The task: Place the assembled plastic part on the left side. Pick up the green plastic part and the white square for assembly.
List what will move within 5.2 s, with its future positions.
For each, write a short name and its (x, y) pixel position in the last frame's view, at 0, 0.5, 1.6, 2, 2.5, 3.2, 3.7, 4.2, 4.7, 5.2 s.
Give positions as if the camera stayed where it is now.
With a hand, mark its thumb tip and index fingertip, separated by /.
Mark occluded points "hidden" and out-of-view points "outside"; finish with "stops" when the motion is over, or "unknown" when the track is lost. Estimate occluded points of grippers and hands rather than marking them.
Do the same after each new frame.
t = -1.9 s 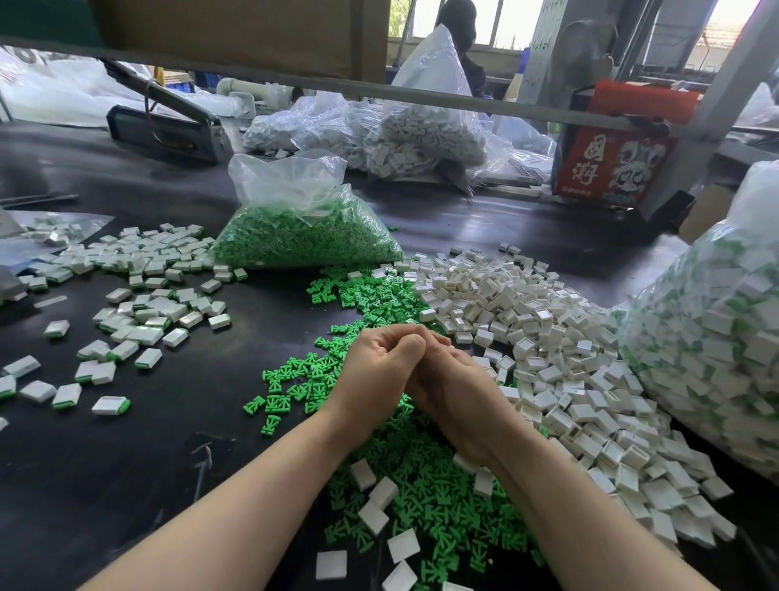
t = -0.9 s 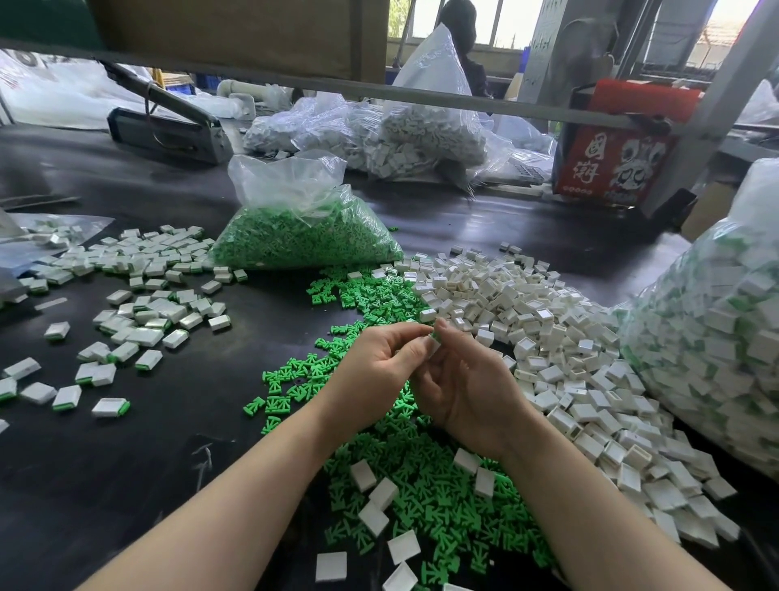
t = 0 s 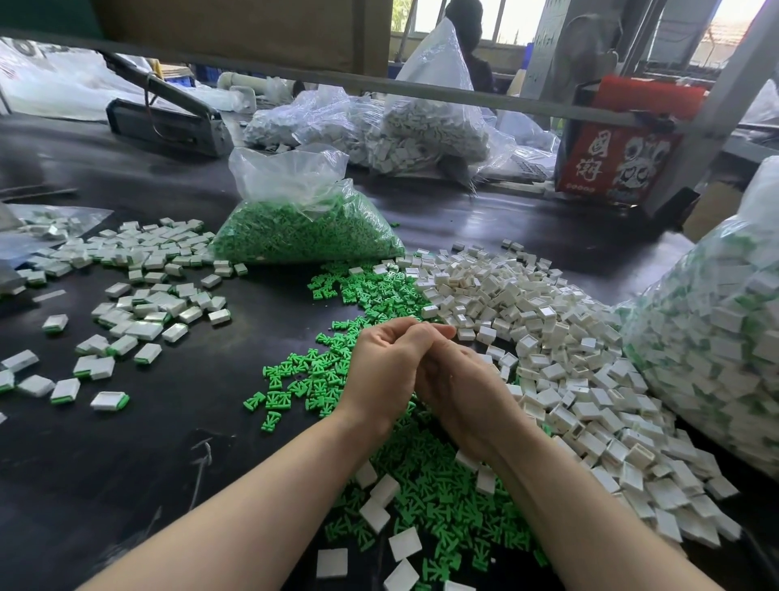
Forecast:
white plastic square: hidden hidden hidden (428, 338) (398, 313) (418, 303) (417, 310) stops
left hand: (430, 334)/(453, 338) (429, 328)/(452, 332) (323, 300)/(341, 298) (430, 357)/(441, 323) (411, 315)/(407, 308) (411, 304)/(423, 305) (411, 312)/(420, 297) (429, 320)/(424, 309) (429, 317)/(417, 306) (427, 314)/(415, 305)
right hand: (411, 332)/(389, 348) (446, 310)/(423, 361) (439, 353)/(447, 341) (426, 336)/(425, 339) (410, 379)/(407, 369) (441, 325)/(436, 311) (453, 313)/(449, 307) (448, 308)/(446, 308) (443, 311)/(438, 315) (442, 313)/(438, 315)

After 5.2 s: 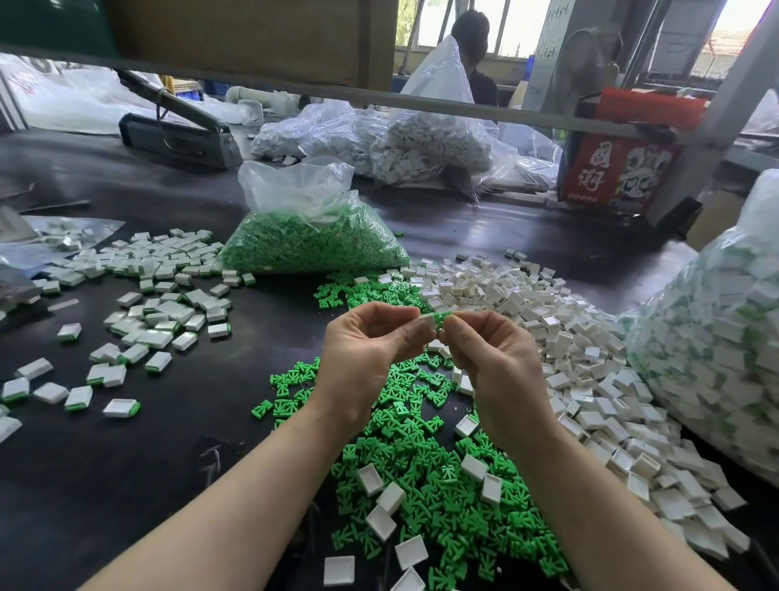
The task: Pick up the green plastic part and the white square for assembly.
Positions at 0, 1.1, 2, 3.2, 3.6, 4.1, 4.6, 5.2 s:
white plastic square: (427, 318) (425, 332) (435, 344) (427, 349) (433, 341) (428, 338) hidden hidden
green plastic clip: (441, 319) (434, 329) hidden (433, 350) (433, 343) (432, 333) hidden hidden
left hand: (433, 324)/(420, 315) (436, 335)/(433, 348) (439, 356)/(434, 373) (430, 353)/(422, 371) (425, 329)/(432, 341) (427, 336)/(441, 339) (430, 344)/(441, 353) (431, 345)/(459, 347)
right hand: (447, 323)/(443, 325) (438, 332)/(435, 333) (436, 351)/(439, 382) (423, 376)/(426, 380) (456, 323)/(438, 350) (439, 319)/(394, 361) (430, 329)/(399, 367) (427, 328)/(401, 371)

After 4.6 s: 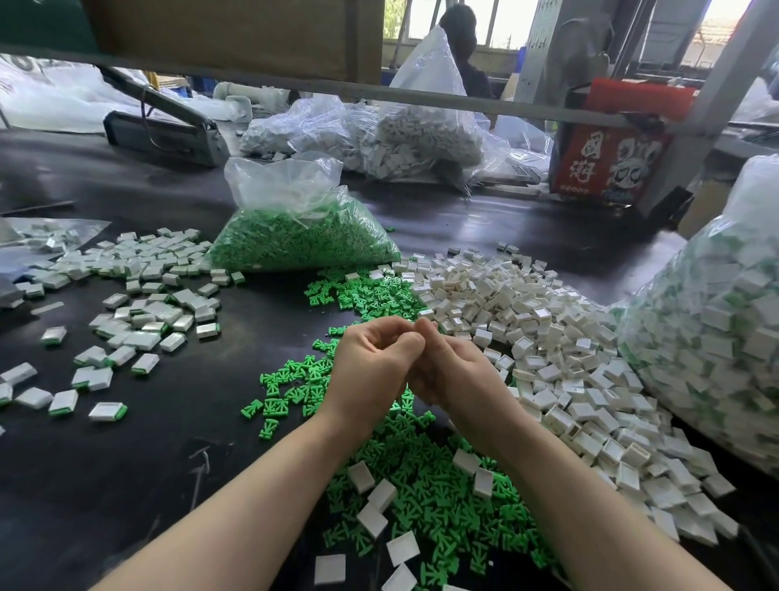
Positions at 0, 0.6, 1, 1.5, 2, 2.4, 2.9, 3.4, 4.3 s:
white plastic square: hidden hidden hidden (426, 340) (425, 341) (425, 342) (424, 343) (414, 325) hidden
left hand: (420, 339)/(431, 348) (420, 340)/(448, 342) (420, 341)/(443, 349) (423, 339)/(441, 338) (423, 339)/(441, 352) (430, 340)/(443, 350) (428, 337)/(441, 346) (420, 330)/(430, 319) (427, 334)/(428, 327)
right hand: (418, 324)/(390, 363) (415, 323)/(390, 367) (415, 325)/(392, 367) (433, 315)/(401, 365) (408, 332)/(392, 370) (405, 335)/(393, 367) (430, 315)/(390, 357) (424, 328)/(426, 326) (434, 314)/(391, 358)

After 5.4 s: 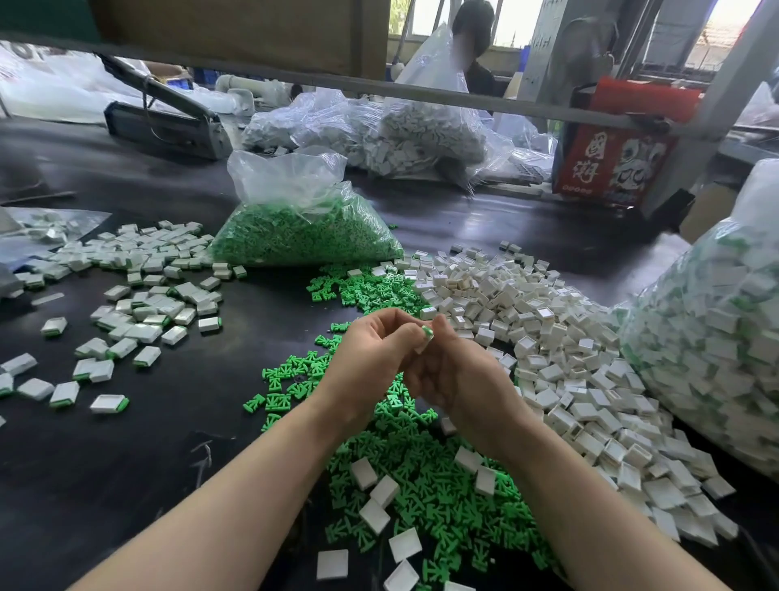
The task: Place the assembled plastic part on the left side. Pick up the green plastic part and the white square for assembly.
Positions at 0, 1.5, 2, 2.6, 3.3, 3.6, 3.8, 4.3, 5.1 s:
white plastic square: hidden hidden hidden (390, 318) (405, 314) (401, 320) (396, 318) (418, 316) (429, 313)
green plastic clip: hidden hidden hidden hidden hidden (438, 373) (438, 358) (437, 316) (433, 316)
left hand: (427, 335)/(423, 342) (202, 294)/(210, 284) (320, 282)/(332, 288) (399, 324)/(393, 301) (412, 321)/(415, 300) (413, 329)/(417, 313) (407, 325)/(404, 313) (418, 320)/(411, 315) (429, 325)/(426, 323)
right hand: (429, 313)/(396, 364) (479, 332)/(478, 333) (442, 350)/(443, 340) (390, 388)/(384, 362) (415, 368)/(411, 359) (426, 364)/(423, 362) (426, 364)/(415, 350) (447, 316)/(445, 309) (439, 320)/(441, 313)

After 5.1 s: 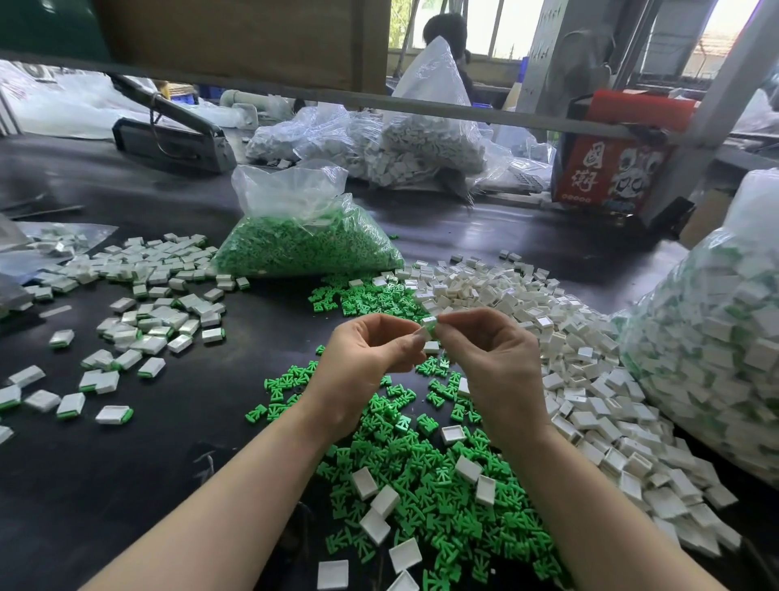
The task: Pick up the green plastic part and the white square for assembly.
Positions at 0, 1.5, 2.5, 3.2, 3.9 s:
white plastic square: (427, 323) (429, 344) (425, 338) (427, 333) (434, 342)
green plastic clip: (431, 327) hidden (433, 334) (434, 328) (440, 341)
left hand: (427, 335)/(424, 333) (431, 351)/(433, 381) (423, 344)/(441, 361) (433, 333)/(444, 353) (428, 340)/(454, 338)
right hand: (437, 330)/(439, 323) (422, 346)/(423, 373) (430, 343)/(422, 357) (452, 312)/(427, 352) (442, 317)/(392, 370)

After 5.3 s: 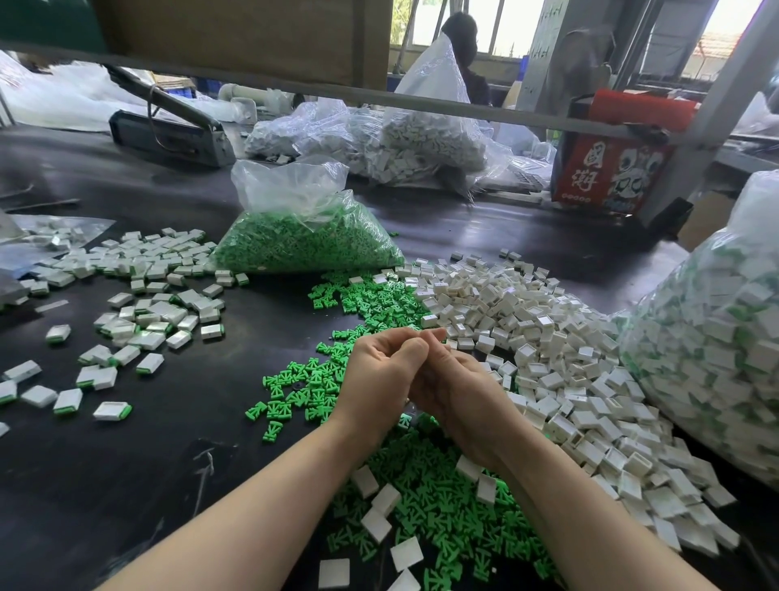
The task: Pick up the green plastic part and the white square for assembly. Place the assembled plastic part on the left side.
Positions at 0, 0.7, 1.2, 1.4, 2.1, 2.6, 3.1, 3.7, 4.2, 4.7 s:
white plastic square: hidden hidden hidden hidden (449, 347) (438, 336) (430, 330) (274, 295) (254, 312) (231, 332)
green plastic clip: hidden hidden hidden hidden (456, 338) (446, 329) (436, 328) hidden hidden (239, 334)
white plastic square: hidden hidden hidden hidden hidden hidden hidden hidden (476, 370) (428, 348)
left hand: (421, 345)/(448, 341) (422, 347)/(454, 349) (423, 350)/(456, 348) (425, 350)/(456, 349) (440, 351)/(450, 338) (432, 335)/(441, 334) (424, 331)/(425, 327) (270, 289)/(267, 294) (246, 273)/(251, 296) (420, 348)/(428, 343)
right hand: (421, 330)/(387, 353) (420, 333)/(394, 385) (422, 336)/(400, 369) (426, 335)/(408, 372) (469, 311)/(425, 376) (461, 313)/(425, 369) (440, 334)/(440, 342) (466, 329)/(467, 338) (455, 367)/(458, 360) (420, 352)/(431, 344)

